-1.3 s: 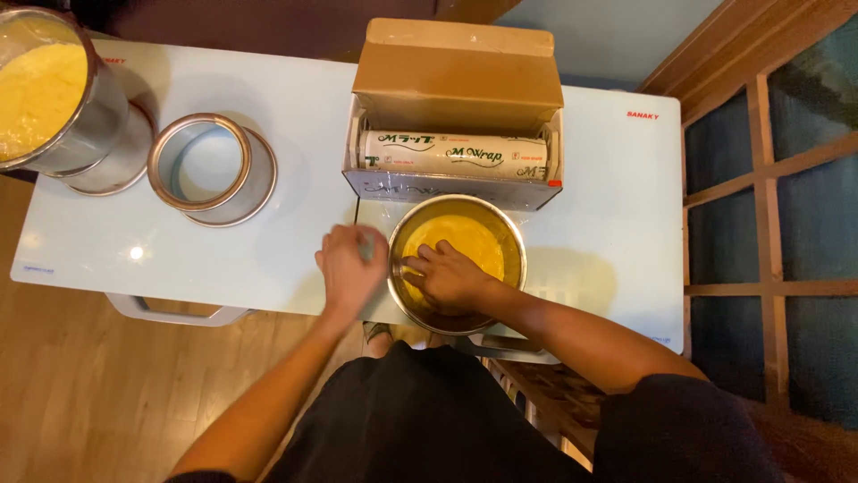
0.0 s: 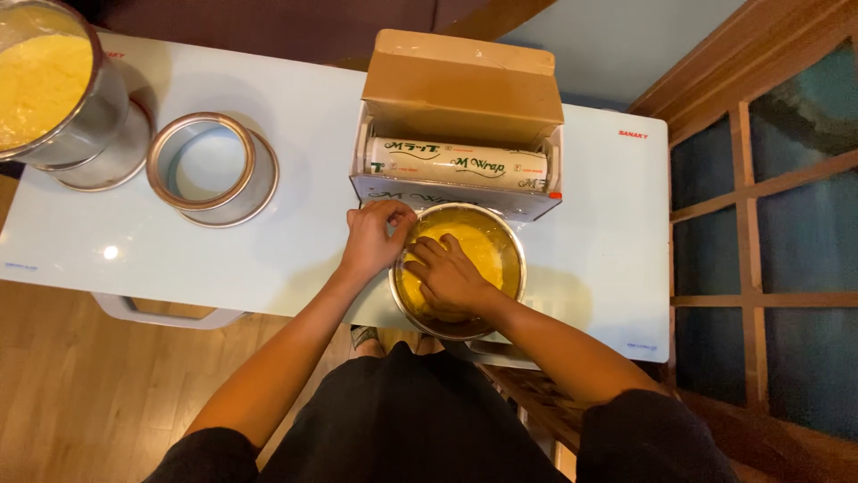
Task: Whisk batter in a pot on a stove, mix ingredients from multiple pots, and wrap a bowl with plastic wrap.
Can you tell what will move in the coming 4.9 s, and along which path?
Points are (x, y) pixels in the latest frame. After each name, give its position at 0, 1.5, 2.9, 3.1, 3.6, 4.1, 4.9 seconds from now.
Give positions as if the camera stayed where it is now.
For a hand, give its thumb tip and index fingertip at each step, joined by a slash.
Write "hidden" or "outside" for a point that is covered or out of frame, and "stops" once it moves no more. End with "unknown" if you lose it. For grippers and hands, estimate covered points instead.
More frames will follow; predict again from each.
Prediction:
steel bowl of yellow batter covered with plastic wrap: (457, 270) (456, 268) (451, 277) (447, 277) (447, 277) (459, 274) (220, 146)
cardboard plastic wrap box: (459, 145) (459, 145) (459, 145) (457, 144) (479, 160) (505, 140) (505, 140)
left hand: (413, 219)/(410, 219) (485, 261)/(487, 240) (468, 312)/(491, 272) (457, 290)/(460, 253) (352, 153)/(366, 151) (391, 264)/(378, 275) (123, 151)/(143, 162)
right hand: (425, 289)/(408, 266) (502, 212)/(506, 207) (582, 90)/(573, 115) (600, 55)/(555, 90) (586, 136)/(580, 157) (525, 239)/(540, 236) (235, 86)/(274, 99)

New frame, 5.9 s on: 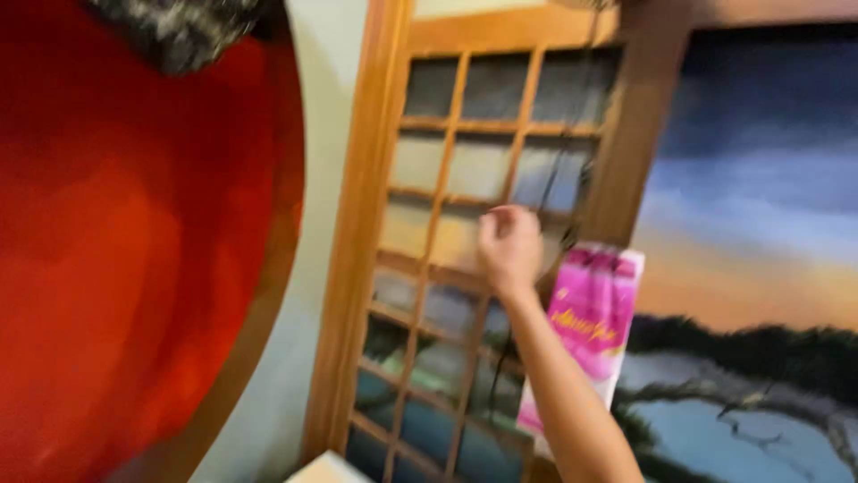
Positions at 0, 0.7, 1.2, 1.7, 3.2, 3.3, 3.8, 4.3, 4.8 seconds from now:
black fan pull cord: (585, 174) (600, 106) hidden hidden hidden hidden hidden hidden hidden
right hand: (483, 217)/(494, 215) (582, 138)/(591, 146) (534, 131)/(574, 103) outside unknown

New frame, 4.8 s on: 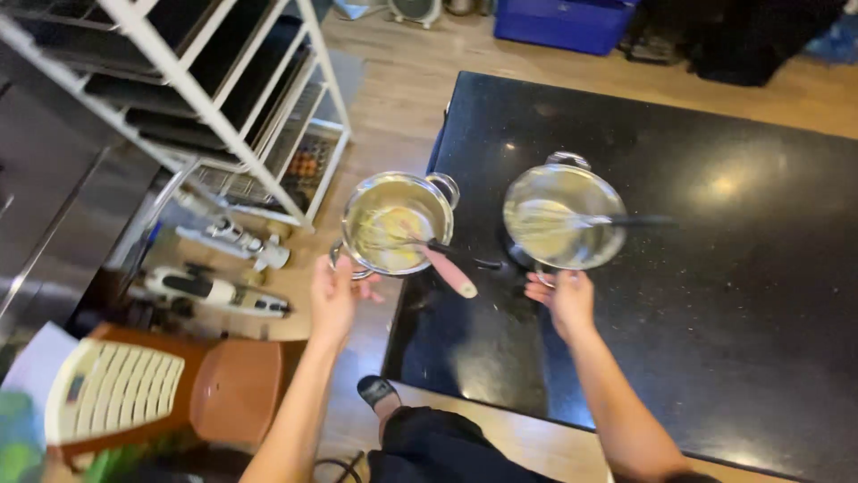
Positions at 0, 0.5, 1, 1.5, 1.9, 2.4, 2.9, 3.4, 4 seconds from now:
small steel pot with whisk and pink spatula: (397, 224) (489, 168) (470, 49) outside outside outside outside outside outside
large steel pot with black-handled whisk: (563, 217) (500, 199) (476, 81) outside outside outside outside outside outside
glass door with round metal knob: hidden hidden hidden hidden outside (171, 9) outside outside outside
left hand: (346, 257)/(353, 261) (422, 172)/(428, 180) (422, 48)/(427, 60) outside outside (169, 87)/(153, 108) (191, 59)/(174, 79) (199, 41)/(175, 62) (195, 67)/(201, 59)
right hand: (565, 265)/(553, 265) (518, 242)/(511, 241) (503, 128)/(498, 114) (440, 33)/(433, 23) outside outside outside outside outside

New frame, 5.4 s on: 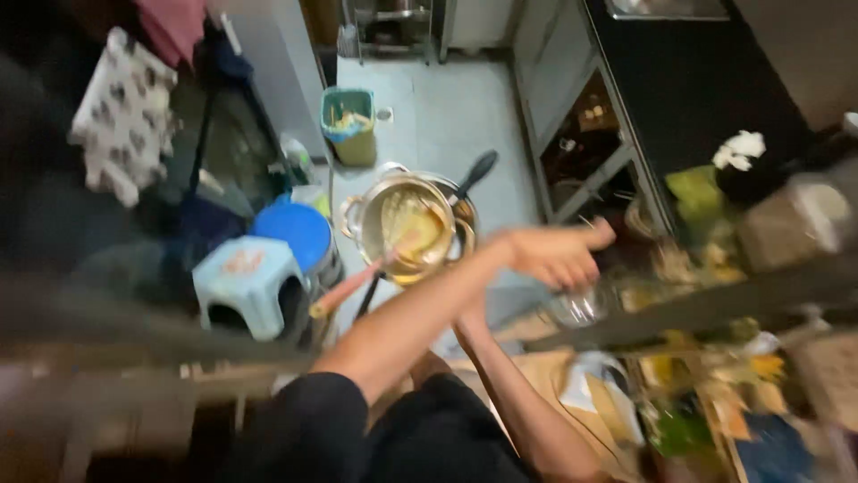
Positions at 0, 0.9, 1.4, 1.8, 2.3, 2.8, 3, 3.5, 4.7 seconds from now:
small steel pot with whisk and pink spatula: (405, 228) (482, 202) (505, 199) (476, 152) (240, 192) (86, 324) (19, 409) outside (28, 353)
large steel pot with black-handled whisk: (432, 231) (509, 217) (523, 219) (500, 165) (262, 191) (134, 322) (61, 385) outside (66, 340)
glass door with round metal knob: (643, 262) (709, 341) (684, 404) (684, 404) (684, 404) (684, 404) outside outside outside
left hand: (604, 225)/(600, 259) (694, 390)/(631, 400) (649, 374)/(640, 388) (374, 77)/(397, 96) outside outside outside outside outside
right hand: (445, 280)/(448, 266) (500, 269)/(502, 259) (511, 266)/(511, 259) (494, 222)/(495, 208) (316, 238)/(300, 225) (192, 305)/(184, 312) (138, 358)/(136, 358) (54, 441)/(40, 442) (140, 364)/(118, 355)

